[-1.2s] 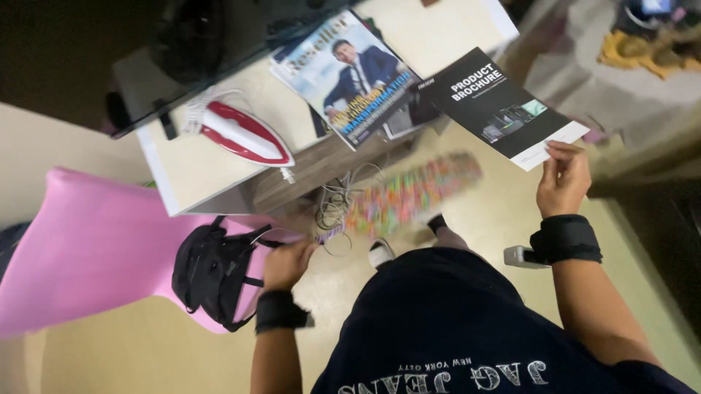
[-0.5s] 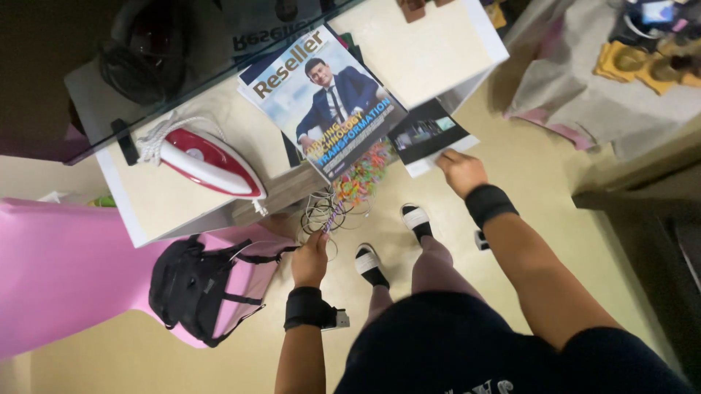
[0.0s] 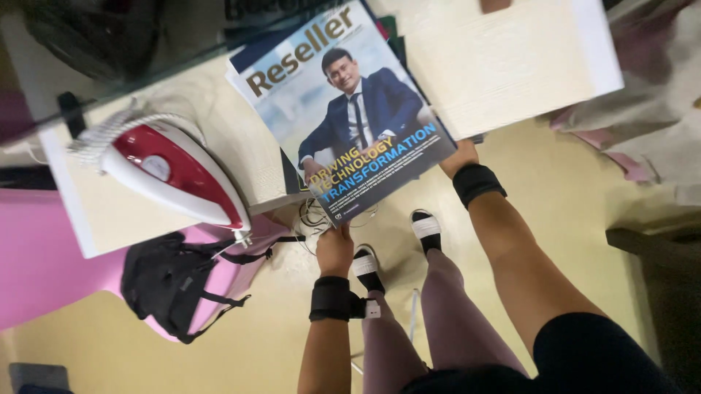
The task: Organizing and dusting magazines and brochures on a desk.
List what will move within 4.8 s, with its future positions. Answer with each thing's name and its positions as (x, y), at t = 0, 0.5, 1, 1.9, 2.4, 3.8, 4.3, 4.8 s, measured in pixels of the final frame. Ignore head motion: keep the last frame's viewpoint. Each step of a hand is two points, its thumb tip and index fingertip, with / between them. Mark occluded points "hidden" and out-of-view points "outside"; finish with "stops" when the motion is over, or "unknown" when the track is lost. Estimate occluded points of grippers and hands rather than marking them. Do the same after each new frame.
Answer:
multicolored fluffy duster: (356, 200) (338, 205) (321, 210) (207, 221) (173, 138) (180, 226) outside (348, 209)
Reseller magazine: (343, 113) (343, 113) (343, 113) (343, 113) (343, 113) (333, 94) (301, 62) (346, 83)
left hand: (346, 223)/(343, 223) (328, 229)/(326, 222) (306, 258)/(305, 250) (161, 370)/(149, 356) (176, 319)/(167, 305) outside/(128, 385) (97, 381)/(86, 374) (214, 316)/(209, 305)
right hand: (434, 141)/(435, 125) (433, 134)/(439, 118) (433, 147)/(441, 124) (354, 208)/(334, 162) (370, 203)/(343, 168) (325, 231)/(331, 181) (442, 149)/(434, 150) (457, 158)/(452, 129)

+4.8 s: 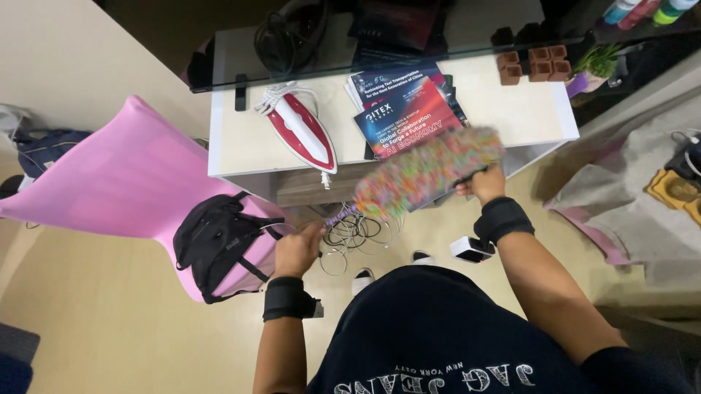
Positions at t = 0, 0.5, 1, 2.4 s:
multicolored fluffy duster: (422, 175) (429, 171) (356, 108) (423, 187)
left hand: (323, 231)/(319, 226) (333, 231)/(329, 223) (296, 220)/(292, 213) (325, 244)/(318, 238)
right hand: (478, 173)/(476, 159) (475, 174)/(471, 161) (474, 158)/(482, 152) (451, 190)/(469, 177)

